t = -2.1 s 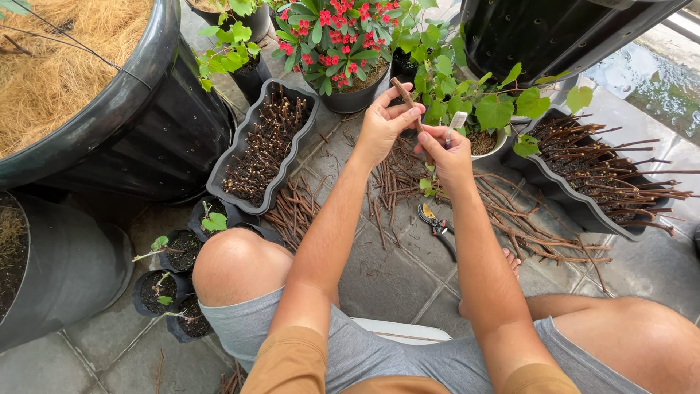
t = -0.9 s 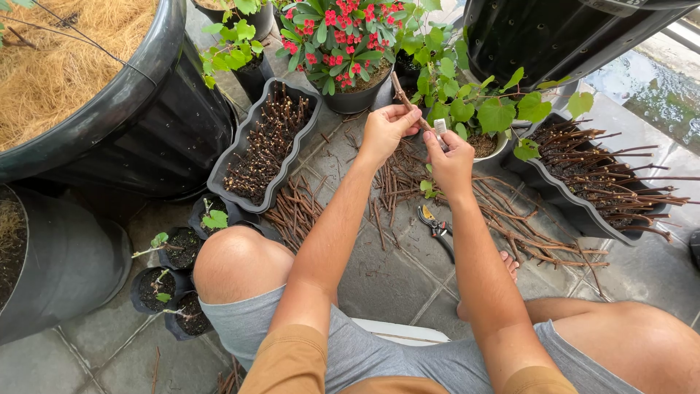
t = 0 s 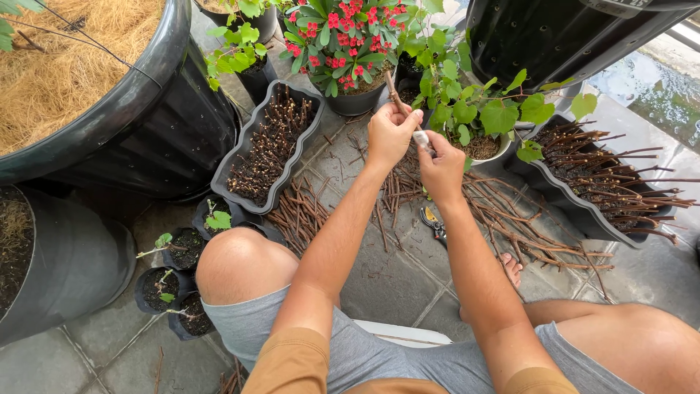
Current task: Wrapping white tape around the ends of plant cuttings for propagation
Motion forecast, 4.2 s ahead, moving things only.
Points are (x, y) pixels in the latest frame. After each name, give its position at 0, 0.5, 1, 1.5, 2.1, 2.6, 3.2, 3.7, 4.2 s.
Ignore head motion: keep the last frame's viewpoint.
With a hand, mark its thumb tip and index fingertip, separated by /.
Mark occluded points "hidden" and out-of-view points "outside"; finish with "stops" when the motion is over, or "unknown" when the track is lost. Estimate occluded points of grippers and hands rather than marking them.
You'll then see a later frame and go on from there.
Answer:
thick brown vine cutting: (404, 111) (412, 109) (403, 112) (416, 104) (417, 103) (418, 106) (406, 109) (410, 107) (423, 115)
purple and white toothbrush: (429, 149) (442, 143) (422, 154) (451, 139) (444, 138) (449, 136) (458, 135) (455, 135) (464, 130)
left hand: (420, 112)/(413, 111) (417, 106)/(422, 103) (414, 99)/(414, 112) (419, 108)/(422, 97) (425, 108)/(417, 109) (415, 119)/(422, 96) (415, 98)/(409, 108) (418, 104)/(422, 111) (410, 119)/(404, 104)
right hand: (421, 138)/(417, 136) (426, 133)/(421, 147) (415, 138)/(416, 133) (431, 130)/(421, 135) (427, 128)/(421, 151) (430, 128)/(419, 134) (436, 125)/(428, 121) (438, 126)/(428, 128) (442, 127)/(441, 120)

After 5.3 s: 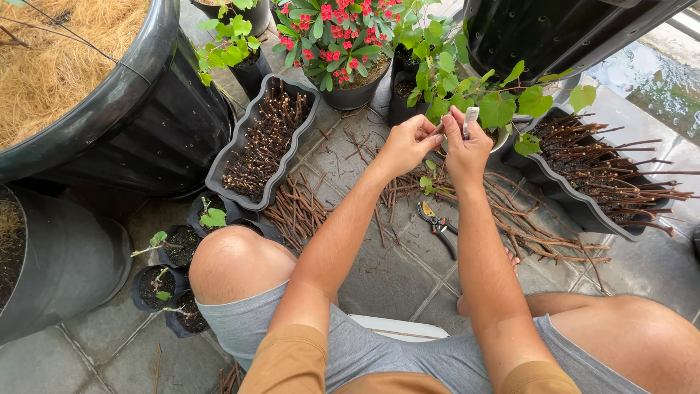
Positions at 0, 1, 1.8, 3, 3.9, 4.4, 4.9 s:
thick brown vine cutting: (440, 129) (441, 124) (428, 117) (381, 102) (359, 87) (373, 99) (373, 100)
purple and white toothbrush: (467, 129) (476, 128) (460, 125) hidden (408, 162) (412, 150) (417, 140)
black-handled pruning shears: (440, 225) (440, 225) (440, 225) (433, 225) (379, 129) (380, 121) (382, 119)
left hand: (438, 138)/(437, 134) (431, 132)/(436, 130) (422, 136)/(423, 130) (384, 103)/(391, 98) (358, 95)/(368, 90) (371, 100)/(383, 98) (371, 102)/(381, 98)
right hand: (446, 113)/(453, 106) (443, 117)/(453, 102) (441, 119)/(446, 102) (436, 248)/(451, 234) (390, 147)/(378, 152) (397, 134)/(394, 143) (399, 130)/(398, 142)

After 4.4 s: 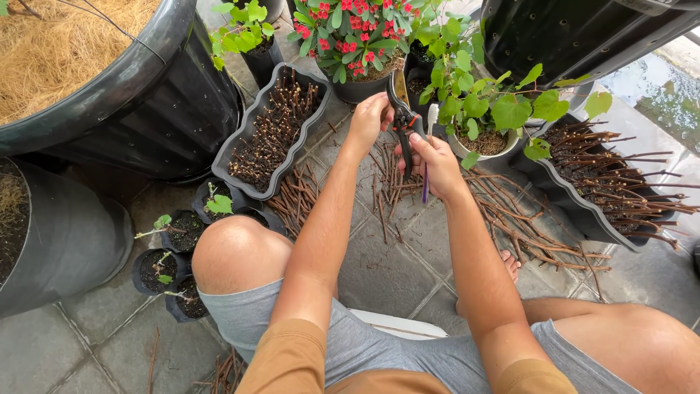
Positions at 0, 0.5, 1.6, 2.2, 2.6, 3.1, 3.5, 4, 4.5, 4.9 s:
thick brown vine cutting: (389, 96) (390, 98) (403, 93) (403, 84) (413, 93) (427, 102) (426, 102) (427, 101) (434, 101) (440, 103)
purple and white toothbrush: (428, 151) (433, 142) hidden (437, 201) (438, 121) (447, 117) (447, 118) (448, 121) (460, 116) (482, 123)
black-handled pruning shears: (405, 120) (409, 119) (435, 218) (429, 225) stops
left hand: (387, 98)/(399, 96) (388, 99)/(397, 96) (408, 97)/(409, 88) (398, 95)/(403, 82) (402, 101)/(412, 92) (410, 91)/(421, 101) (414, 85)/(423, 99) (419, 109)/(427, 104) (420, 109)/(430, 105) (437, 109)/(439, 103)
right hand: (414, 135)/(409, 143) (416, 130)/(413, 143) (428, 223)/(436, 232) (428, 195)/(430, 202) (437, 124)/(435, 111) (443, 118)/(445, 110) (446, 120)/(445, 110) (447, 120)/(447, 113) (457, 116)/(457, 108) (454, 113)/(460, 110)

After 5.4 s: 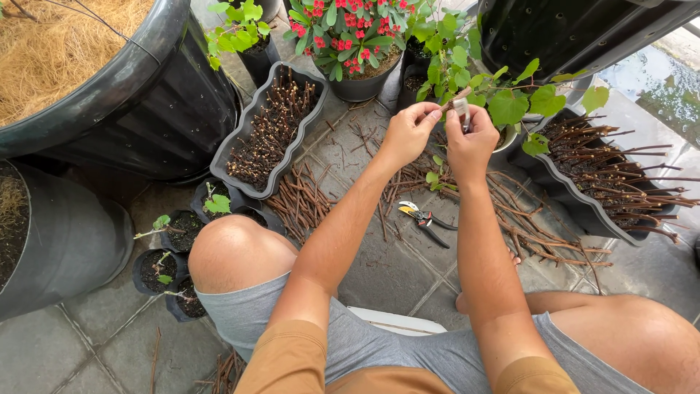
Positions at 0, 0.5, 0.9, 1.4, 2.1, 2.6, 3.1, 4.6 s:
thick brown vine cutting: (446, 106) (443, 104) (445, 106) (453, 114) (448, 116) (428, 99) (421, 92) (402, 86)
purple and white toothbrush: (464, 121) (478, 113) (481, 112) (511, 118) (509, 119) (452, 114) (427, 127) (425, 119)
left hand: (439, 112)/(442, 109) (436, 107)/(443, 107) (436, 111)/(443, 112) (431, 118)/(437, 117) (428, 106)/(435, 118) (415, 92)/(425, 102) (403, 86)/(420, 101) (398, 82)/(417, 91)
right hand: (454, 110)/(455, 110) (447, 107)/(459, 105) (444, 107)/(454, 108) (495, 101)/(489, 100) (499, 102)/(490, 102) (454, 113)/(450, 112) (428, 127)/(423, 127) (425, 116)/(421, 115)

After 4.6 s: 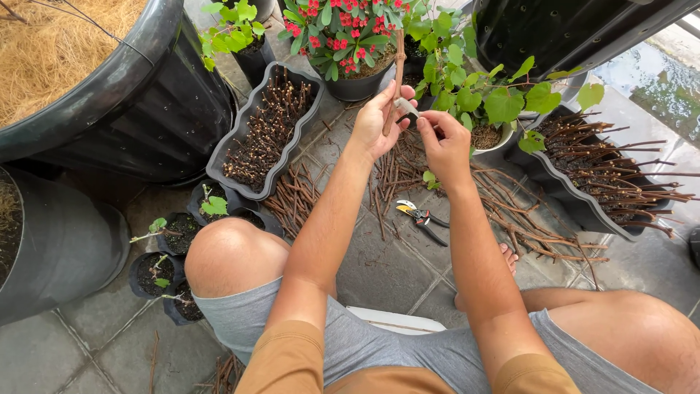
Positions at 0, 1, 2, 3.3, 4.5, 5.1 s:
thick brown vine cutting: (397, 85) (381, 81) (433, 94) (423, 106) hidden hidden
purple and white toothbrush: (421, 118) (398, 140) (460, 104) (488, 106) (389, 197) (375, 200)
left hand: (393, 81)/(412, 90) (373, 76)/(380, 76) (428, 100)/(426, 95) (418, 109)/(423, 99) (311, 198)/(297, 198) (332, 166)/(328, 163)
right hand: (421, 116)/(417, 115) (398, 141)/(395, 140) (461, 103)/(461, 100) (486, 103)/(487, 100) (387, 200)/(386, 199) (369, 211)/(372, 211)

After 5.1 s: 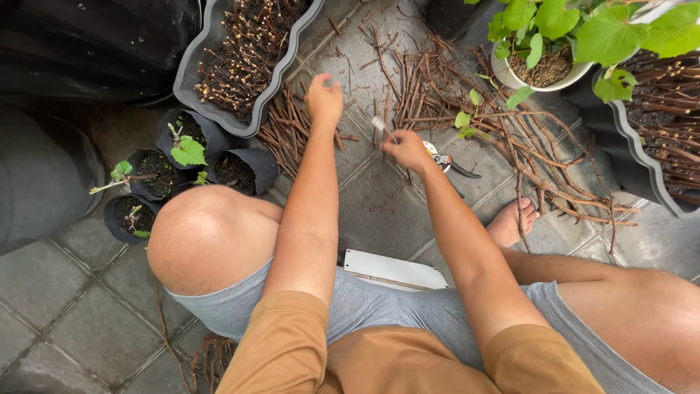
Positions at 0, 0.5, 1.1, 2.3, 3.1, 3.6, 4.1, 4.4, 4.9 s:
purple and white toothbrush: (389, 135) (454, 68) (524, 51) (524, 48) (490, 66) (468, 78) (449, 94) (474, 69) (442, 100)
thin brown vine cutting: hidden (437, 14) (496, 13) (491, 7) (471, 7) (430, 16) (419, 10) (431, 21) (404, 8)
left hand: (339, 87)/(333, 81) (435, 31)/(444, 17) (477, 37)/(480, 21) (475, 29)/(488, 7) (451, 1)/(470, 4) outside outside outside outside
right hand: (381, 149)/(384, 148) (428, 75)/(442, 62) (525, 55)/(521, 44) (520, 54)/(518, 42) (493, 72)/(484, 62) (471, 77)/(459, 70) (450, 97)/(439, 91) (469, 72)/(465, 60) (442, 107)/(436, 98)

